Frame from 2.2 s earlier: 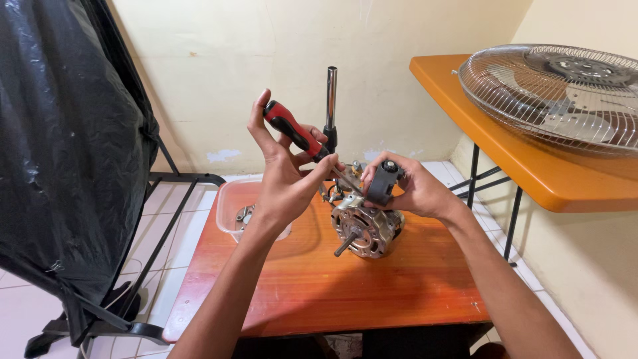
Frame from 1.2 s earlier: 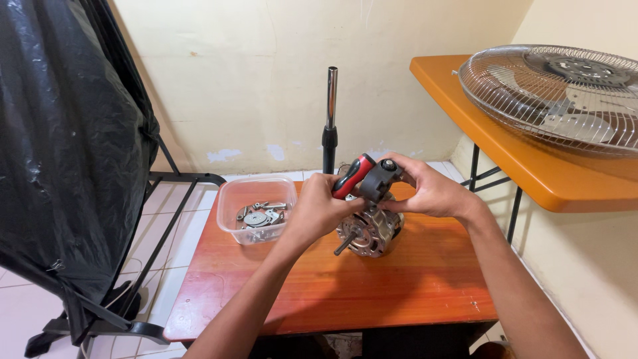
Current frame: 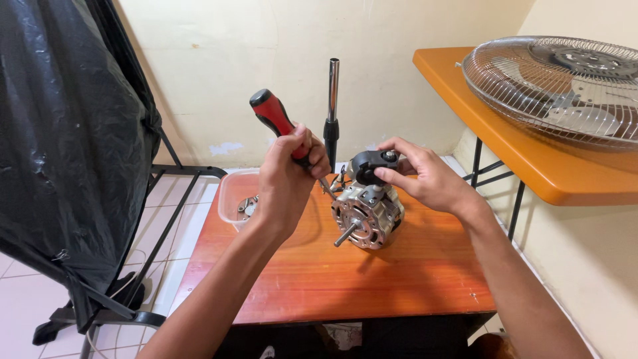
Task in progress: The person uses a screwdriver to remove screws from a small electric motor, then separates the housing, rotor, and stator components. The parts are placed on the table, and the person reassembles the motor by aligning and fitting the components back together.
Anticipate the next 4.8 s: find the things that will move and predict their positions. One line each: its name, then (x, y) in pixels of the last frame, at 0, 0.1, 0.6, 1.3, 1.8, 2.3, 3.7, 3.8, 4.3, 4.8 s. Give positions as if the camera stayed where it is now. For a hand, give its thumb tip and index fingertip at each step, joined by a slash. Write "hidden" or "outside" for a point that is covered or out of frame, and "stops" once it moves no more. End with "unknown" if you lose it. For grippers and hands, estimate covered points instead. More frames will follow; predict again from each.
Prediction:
red and black screwdriver: (291, 142) (294, 142) (325, 154) (344, 136) (338, 135) (341, 133) (351, 128) (365, 131) (379, 137) (382, 146)
left hand: (298, 126)/(296, 150) (300, 131)/(304, 151) (342, 169)/(340, 153) (354, 140)/(361, 141) (344, 128)/(354, 140) (353, 135)/(359, 144) (366, 130)/(372, 130) (379, 140)/(378, 133) (385, 98)/(408, 79) (415, 70)/(417, 122)
right hand: (377, 174)/(375, 156) (378, 171)/(380, 156) (379, 172)/(375, 162) (373, 173)/(368, 156) (370, 170)/(359, 152) (375, 171)/(365, 153) (372, 165)/(370, 150) (371, 164)/(376, 147) (372, 169)/(375, 155) (374, 177)/(382, 136)

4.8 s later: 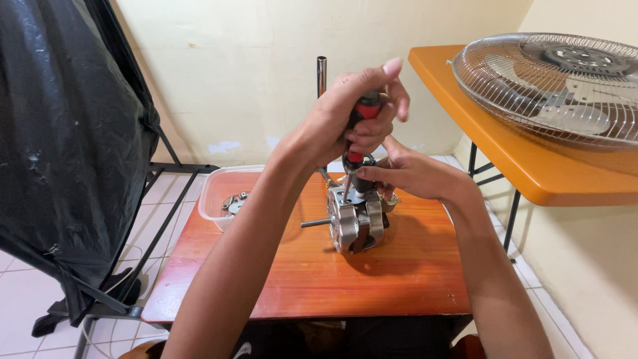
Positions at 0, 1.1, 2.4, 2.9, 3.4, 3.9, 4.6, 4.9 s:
red and black screwdriver: (359, 142) (351, 136) (347, 141) (347, 142) (349, 145) (346, 141) stops
left hand: (389, 66)/(393, 118) (358, 85)/(381, 59) (358, 98)/(356, 82) (351, 100)/(358, 84) (359, 105)/(350, 95) (352, 108)/(369, 80) (357, 121)/(342, 102) (344, 114)/(356, 88)
right hand: (358, 173)/(370, 134) (357, 176)/(362, 147) (349, 165)/(346, 146) (351, 168)/(351, 150) (353, 170)/(355, 149) (353, 164)/(351, 155) (348, 180)/(349, 146) (354, 165)/(347, 145)

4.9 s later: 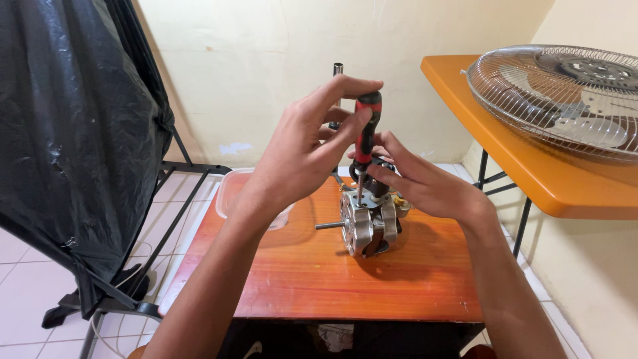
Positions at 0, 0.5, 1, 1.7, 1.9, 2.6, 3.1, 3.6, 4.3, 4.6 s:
red and black screwdriver: (364, 144) (364, 143) (354, 145) (350, 149) (348, 146) (316, 155) (297, 171) (292, 194) (310, 182) (334, 181)
black fan neck joint with bracket: (376, 177) (377, 176) (375, 171) (371, 172) (371, 170) (373, 164) (373, 169) (373, 166) (382, 161) (384, 161)
left hand: (365, 115)/(377, 90) (362, 107)/(377, 83) (382, 127)/(346, 99) (375, 140)/(368, 112) (360, 136)/(369, 103) (317, 141)/(308, 132) (295, 167)/(286, 151) (286, 205)/(295, 180) (331, 197)/(325, 185) (360, 186)/(356, 174)
right hand: (369, 167)/(361, 147) (369, 166)/(362, 150) (359, 179)/(363, 137) (355, 180)/(353, 140) (359, 178)/(356, 156) (377, 185)/(367, 184) (364, 211)/(367, 201) (362, 200)/(366, 193) (366, 183)/(364, 179) (368, 183)/(365, 179)

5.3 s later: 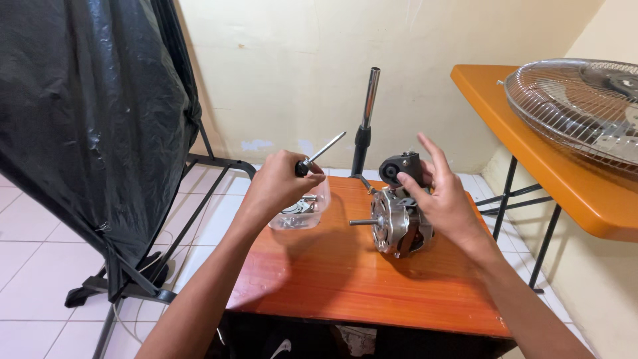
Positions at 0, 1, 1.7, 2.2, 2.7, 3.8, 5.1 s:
red and black screwdriver: (307, 164) (382, 188) (374, 187) (372, 186) (371, 186) (374, 193) (369, 198)
black fan neck joint with bracket: (401, 171) (434, 161) (454, 163) (435, 177) (447, 178) (444, 190) (451, 180)
silver motor front housing with rotor and shaft: (390, 221) (388, 218) (378, 216) (375, 214) (375, 215) (382, 217) (393, 213)
motor stator with copper windings and rear housing: (415, 225) (412, 223) (399, 221) (396, 219) (397, 220) (405, 222) (422, 217)
left hand: (319, 177)/(313, 177) (415, 228)/(382, 181) (392, 226)/(394, 184) (389, 224)/(395, 184) (389, 225)/(393, 185) (403, 223)/(389, 181) (377, 215)/(367, 208)
right hand: (401, 177)/(416, 139) (428, 169)/(423, 159) (442, 167)/(443, 162) (420, 189)/(430, 166) (438, 174)/(437, 182) (433, 190)/(451, 182) (418, 218)/(409, 180)

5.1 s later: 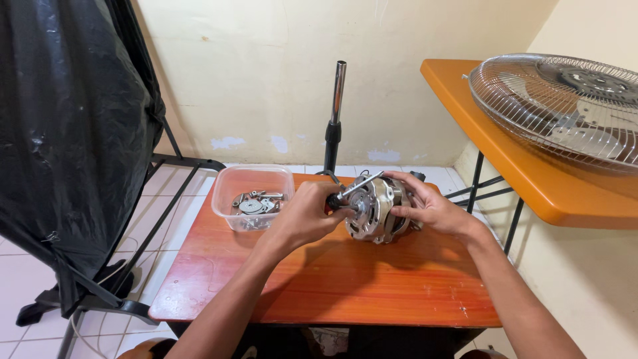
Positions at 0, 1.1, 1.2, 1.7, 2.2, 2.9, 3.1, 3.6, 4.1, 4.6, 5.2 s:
red and black screwdriver: (340, 196) (356, 177) (349, 173) (334, 186) (328, 205) (314, 244) stops
silver motor front housing with rotor and shaft: (367, 209) (384, 207) (384, 202) (386, 201) (385, 200) (393, 201) (391, 202) (393, 203) (389, 202) (389, 192) (378, 173)
motor stator with copper windings and rear housing: (395, 211) (388, 231) (385, 230) (385, 231) (384, 230) (395, 232) (394, 233) (395, 233) (392, 234) (390, 228) (386, 216)
left hand: (350, 213)/(340, 206) (368, 182)/(364, 183) (349, 172)/(356, 170) (327, 216)/(322, 206) (334, 214)/(333, 196) (401, 239)/(384, 173) (398, 240)/(385, 173) (398, 241)/(389, 177) (393, 241)/(396, 172) (399, 223)/(391, 162) (384, 184)/(378, 151)
right hand: (391, 213)/(381, 175) (386, 235)/(381, 188) (386, 233)/(384, 185) (390, 235)/(386, 179) (388, 236)/(385, 181) (395, 238)/(408, 168) (395, 237)/(407, 170) (396, 237)/(401, 175) (394, 239)/(400, 178) (386, 238)/(397, 179) (377, 229)/(384, 179)

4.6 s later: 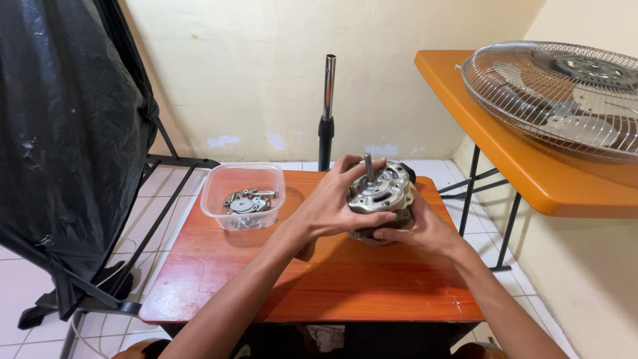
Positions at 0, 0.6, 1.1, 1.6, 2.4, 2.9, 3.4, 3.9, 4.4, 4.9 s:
silver motor front housing with rotor and shaft: (380, 190) (367, 171) (348, 170) (348, 177) (352, 185) (334, 177) (315, 167) (312, 169) (310, 172) (312, 177)
motor stator with copper windings and rear housing: (380, 226) (376, 214) (365, 213) stops
left hand: (389, 221)/(381, 159) (372, 183)/(368, 150) (345, 183)/(343, 143) (340, 192)/(345, 154) (334, 193)/(347, 153) (319, 197)/(322, 155) (271, 191)/(260, 156) (208, 191)/(215, 171) (301, 181)/(294, 160) (303, 197)/(292, 156)
right hand: (378, 236)/(389, 177) (369, 228)/(376, 177) (351, 203)/(371, 169) (343, 213)/(361, 172) (352, 220)/(364, 174) (337, 211)/(343, 175) (328, 176)/(321, 173) (309, 185)/(317, 173) (307, 192)/(344, 157) (319, 212)/(327, 168)

